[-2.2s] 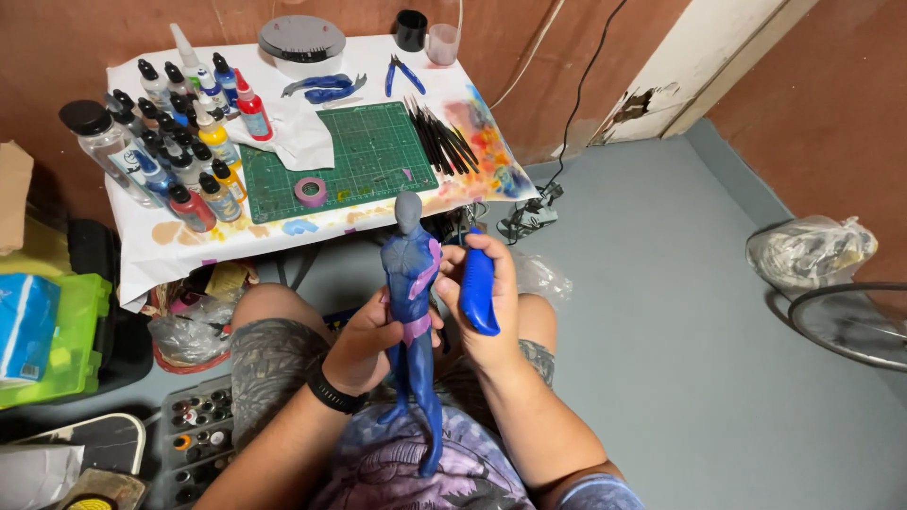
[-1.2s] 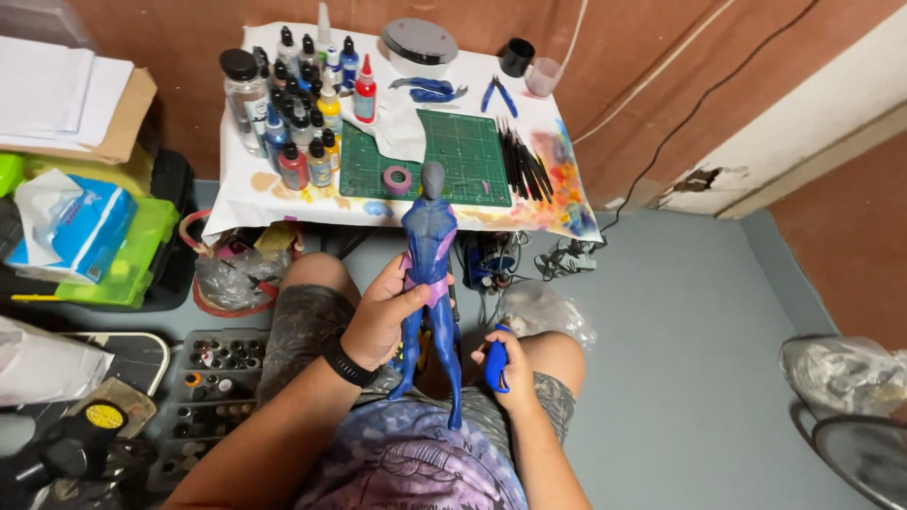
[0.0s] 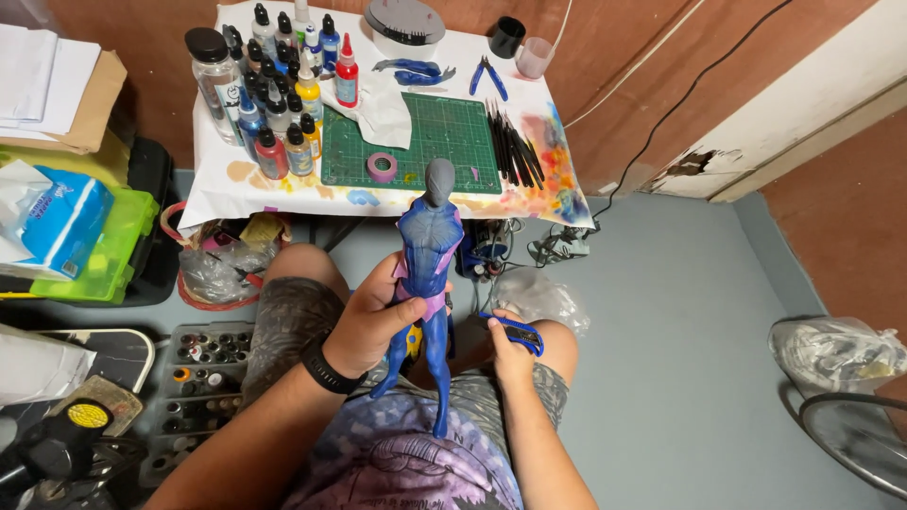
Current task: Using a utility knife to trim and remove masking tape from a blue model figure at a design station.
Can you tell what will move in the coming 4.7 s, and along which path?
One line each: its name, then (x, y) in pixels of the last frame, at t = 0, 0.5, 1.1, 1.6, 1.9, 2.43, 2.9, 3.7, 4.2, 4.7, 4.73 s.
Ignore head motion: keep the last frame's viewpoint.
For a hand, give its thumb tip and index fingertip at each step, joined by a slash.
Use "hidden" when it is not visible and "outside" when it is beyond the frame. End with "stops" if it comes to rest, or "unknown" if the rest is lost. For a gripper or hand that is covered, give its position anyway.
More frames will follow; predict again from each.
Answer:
blue model figure: (424, 290) (423, 290) (416, 293) (410, 287) (416, 287) (424, 277) (421, 276) (335, 268) (329, 261) (350, 233) (352, 230)
blue utility knife: (517, 333) (517, 332) (518, 331) (519, 329) (519, 329) (518, 330) (519, 330) (448, 156) (451, 146) (461, 138) (461, 138)
left hand: (427, 302)/(431, 253) (422, 299)/(433, 253) (403, 292)/(427, 270) (395, 286)/(425, 268) (399, 287)/(430, 259) (438, 291)/(433, 252) (438, 291)/(433, 252) (346, 281)/(343, 247) (342, 271)/(336, 231) (361, 240)/(362, 205) (363, 239)/(362, 204)
right hand: (493, 320)/(497, 311) (493, 318)/(497, 311) (495, 318)/(498, 311) (495, 318)/(499, 310) (496, 318)/(499, 310) (495, 317)/(498, 310) (496, 317)/(499, 308) (448, 141)/(435, 125) (454, 133)/(435, 119) (481, 121)/(459, 108) (473, 127)/(458, 111)

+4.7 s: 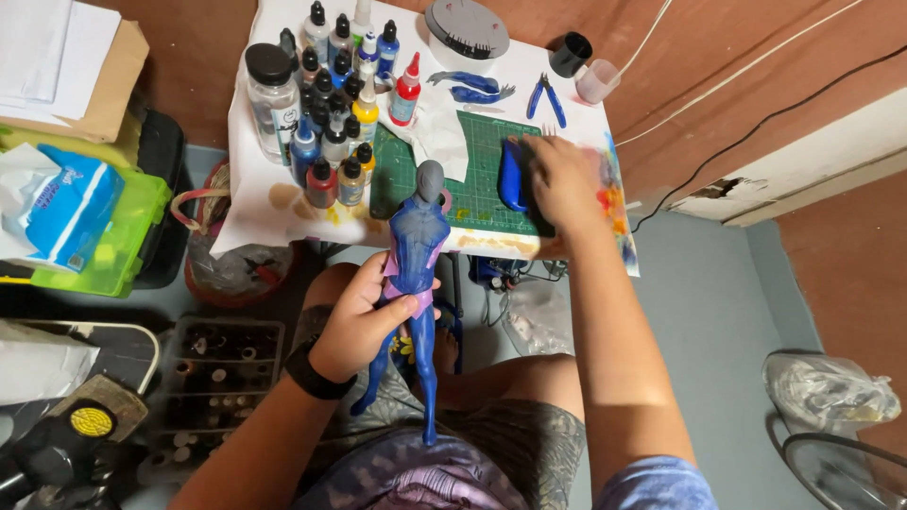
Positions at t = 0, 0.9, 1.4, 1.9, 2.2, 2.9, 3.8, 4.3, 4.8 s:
blue model figure: (411, 289) (421, 219) (446, 157) (439, 162) (440, 149) stops
purple masking tape roll: (445, 200) (450, 204) (557, 283) (556, 282) (568, 286) (537, 267) (486, 177) hidden hidden
left hand: (422, 300)/(422, 257) (419, 229)/(409, 198) (457, 166)/(433, 139) (447, 173)/(430, 145) (547, 297)/(577, 274) (527, 281)/(530, 271) (493, 175)/(467, 185) (499, 168)/(472, 168) (480, 178)/(472, 195)
right hand: (534, 163)/(519, 142) (437, 224)/(443, 211) (547, 300)/(551, 296) (544, 297)/(555, 293) (539, 298)/(559, 282) (542, 284)/(548, 277) (538, 182)/(533, 187) (528, 178)/(533, 184) (520, 186)/(532, 186)

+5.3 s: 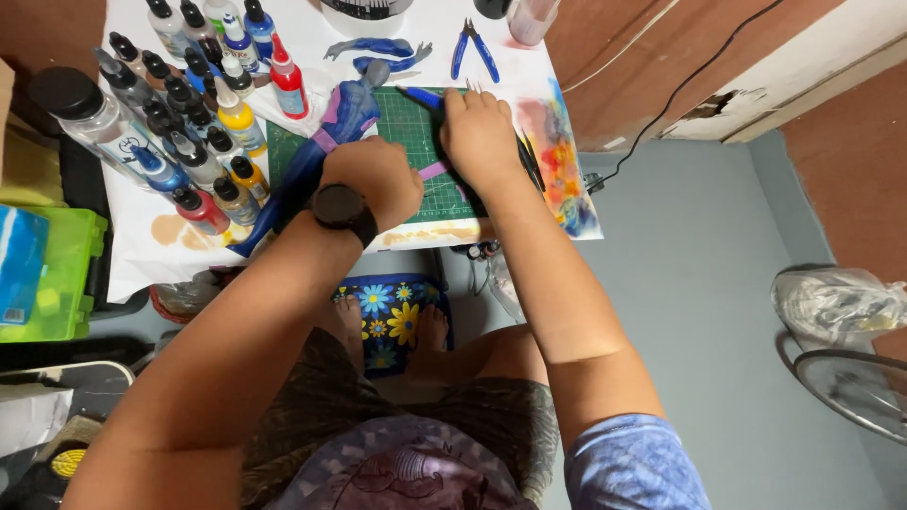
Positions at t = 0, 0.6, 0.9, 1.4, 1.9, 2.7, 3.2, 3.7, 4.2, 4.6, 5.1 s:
blue utility knife: (435, 103) (471, 199) (456, 203) (458, 216) (498, 233) (519, 259) (505, 251) (444, 182) (424, 174) (421, 172) (427, 180)
left hand: (412, 167)/(391, 161) (408, 173)/(380, 184) (412, 173)/(383, 183) (413, 174)/(381, 186) (422, 139)/(406, 136) (501, 264)/(506, 239) (470, 258)/(465, 237) (453, 237)/(427, 192) stops
right hand: (454, 122)/(452, 98) (465, 215)/(454, 188) (447, 214)/(438, 189) (454, 239)/(446, 213) (502, 248)/(501, 218) (509, 286)/(503, 256) (520, 278)/(530, 249) (494, 214)/(496, 185) (473, 216)/(472, 188) (469, 212)/(469, 185) (473, 223)/(474, 194)

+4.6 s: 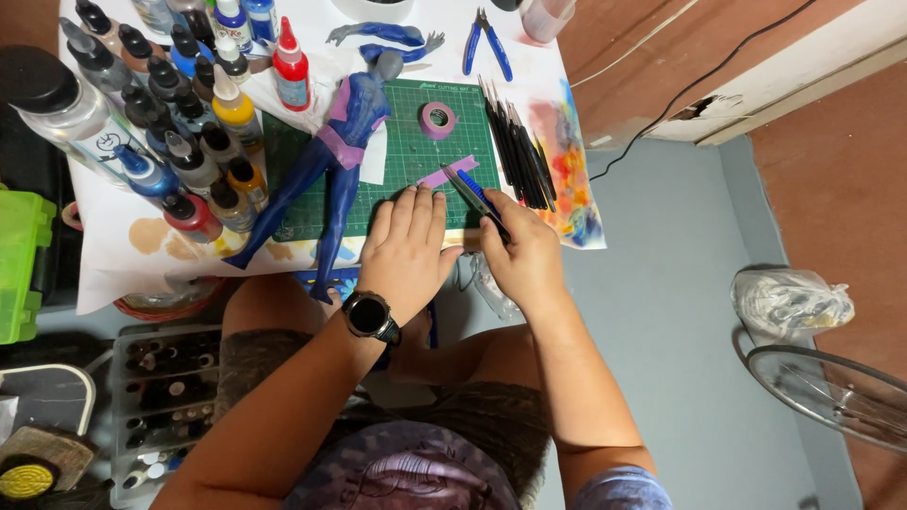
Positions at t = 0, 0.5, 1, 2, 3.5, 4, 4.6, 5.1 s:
blue utility knife: (482, 203) (484, 210) (513, 202) (470, 156) (480, 149) (494, 140) (518, 132) (519, 171)
left hand: (463, 245)/(440, 198) (463, 244)/(439, 197) (464, 245)/(438, 197) (456, 242)/(437, 200) (457, 238)/(435, 199) (456, 238)/(435, 199) (457, 239)/(436, 199) (454, 225)/(436, 194)
right hand: (481, 219)/(483, 191) (486, 231)/(488, 200) (516, 225)/(522, 192) (467, 160)/(466, 140) (483, 157)/(481, 133) (498, 149)/(497, 126) (523, 140)/(525, 119) (528, 196)/(533, 168)

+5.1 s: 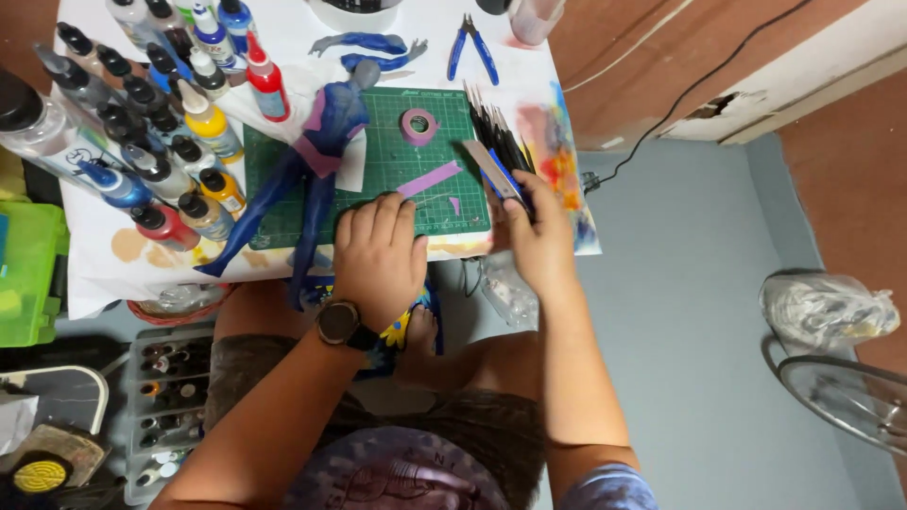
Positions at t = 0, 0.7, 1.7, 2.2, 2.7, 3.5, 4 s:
blue utility knife: (500, 177) (465, 145) stops
black tweezers: hidden hidden (550, 149) (460, 197) (459, 212) stops
left hand: (429, 233)/(412, 202) (426, 240)/(409, 203) (423, 239)/(404, 209) (421, 240)/(401, 205) (416, 241)/(400, 203) (421, 226)/(404, 192) (421, 212)/(416, 188)
right hand: (511, 202)/(516, 173) (467, 166)/(476, 149) (552, 168)/(549, 171) (467, 204)/(466, 189) (458, 218)/(465, 207) stops

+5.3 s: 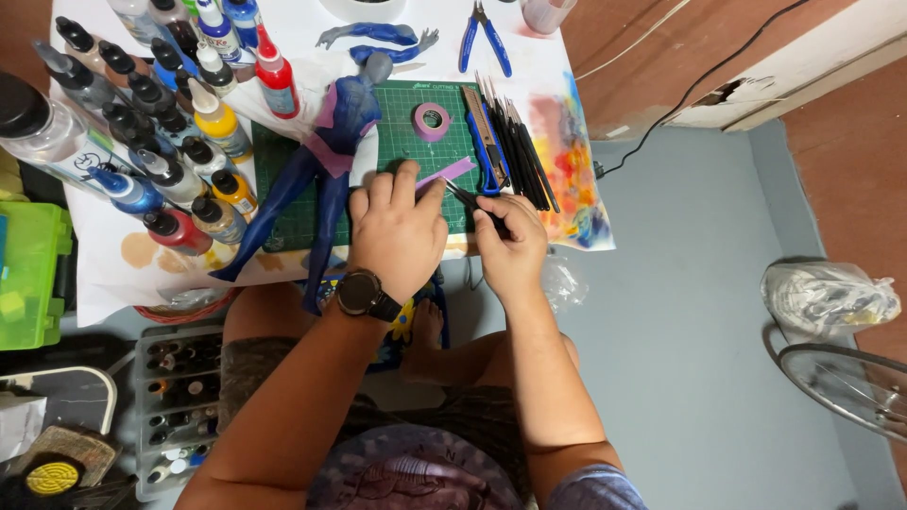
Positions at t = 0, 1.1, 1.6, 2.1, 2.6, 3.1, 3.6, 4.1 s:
blue model figure: (327, 153) (327, 153) (327, 153) (327, 153) (327, 153) (327, 153) (336, 148) (418, 293)
black tweezers: (476, 207) (474, 203) (477, 206) (474, 207) (475, 207) (498, 199) (513, 209) (539, 299)
small purple tape piece: hidden hidden hidden hidden hidden (453, 180) (476, 194) (487, 299)
left hand: (433, 209)/(438, 184) (428, 206)/(438, 183) (420, 204)/(437, 180) (415, 205)/(436, 181) (412, 210)/(440, 179) (367, 200)/(370, 169) (348, 167)/(300, 102) (456, 322)/(434, 274)
right hand: (480, 209)/(480, 201) (479, 211)/(480, 204) (479, 210)/(483, 202) (477, 213)/(480, 204) (480, 214)/(484, 204) (508, 213)/(516, 201) (522, 230)/(528, 208) (546, 316)/(548, 290)

